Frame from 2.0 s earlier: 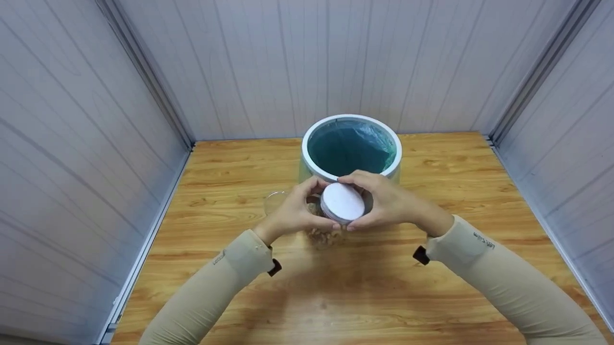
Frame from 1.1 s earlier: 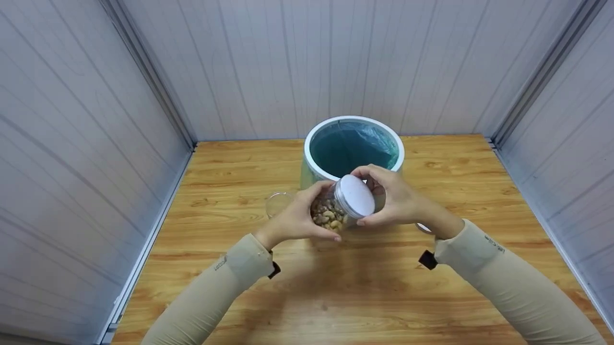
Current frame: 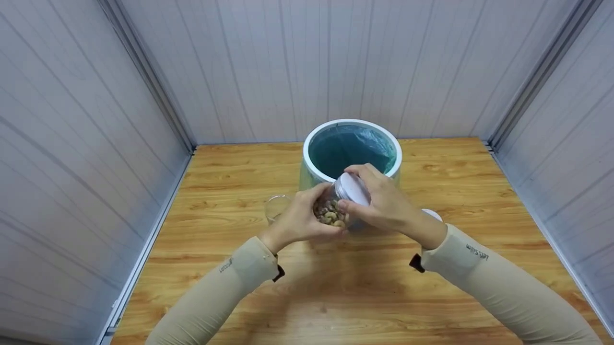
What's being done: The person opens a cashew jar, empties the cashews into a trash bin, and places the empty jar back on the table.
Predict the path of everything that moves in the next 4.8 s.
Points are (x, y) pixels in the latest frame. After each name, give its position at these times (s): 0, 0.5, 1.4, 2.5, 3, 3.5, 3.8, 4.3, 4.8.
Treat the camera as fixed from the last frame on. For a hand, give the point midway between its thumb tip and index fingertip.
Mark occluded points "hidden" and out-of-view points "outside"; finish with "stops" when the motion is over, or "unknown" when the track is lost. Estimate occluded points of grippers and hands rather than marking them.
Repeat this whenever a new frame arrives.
white jar lid: (353, 192) (356, 191) (359, 194) (358, 195) (358, 203) (360, 206) stops
left hand: (340, 207) (345, 207) (347, 208) (344, 210) (343, 214) (345, 216) stops
right hand: (338, 186) (343, 185) (345, 189) (347, 192) (348, 201) (352, 208) (353, 206) (353, 200) (352, 209)

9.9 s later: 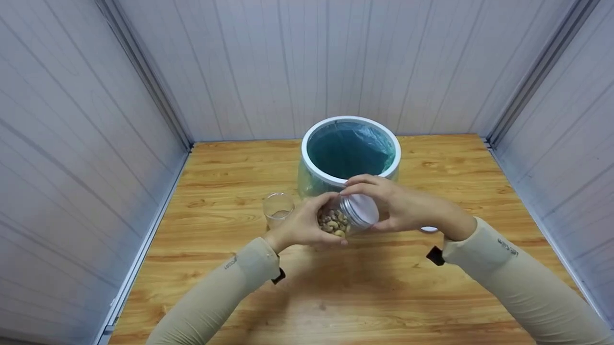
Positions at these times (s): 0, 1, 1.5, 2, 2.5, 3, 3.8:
white jar lid: (361, 209) (364, 206) (369, 200) (375, 193) (378, 185) (381, 177) (396, 154)
right hand: (352, 212) (351, 206) (357, 201) (363, 193) (367, 183) (371, 174) (386, 151)

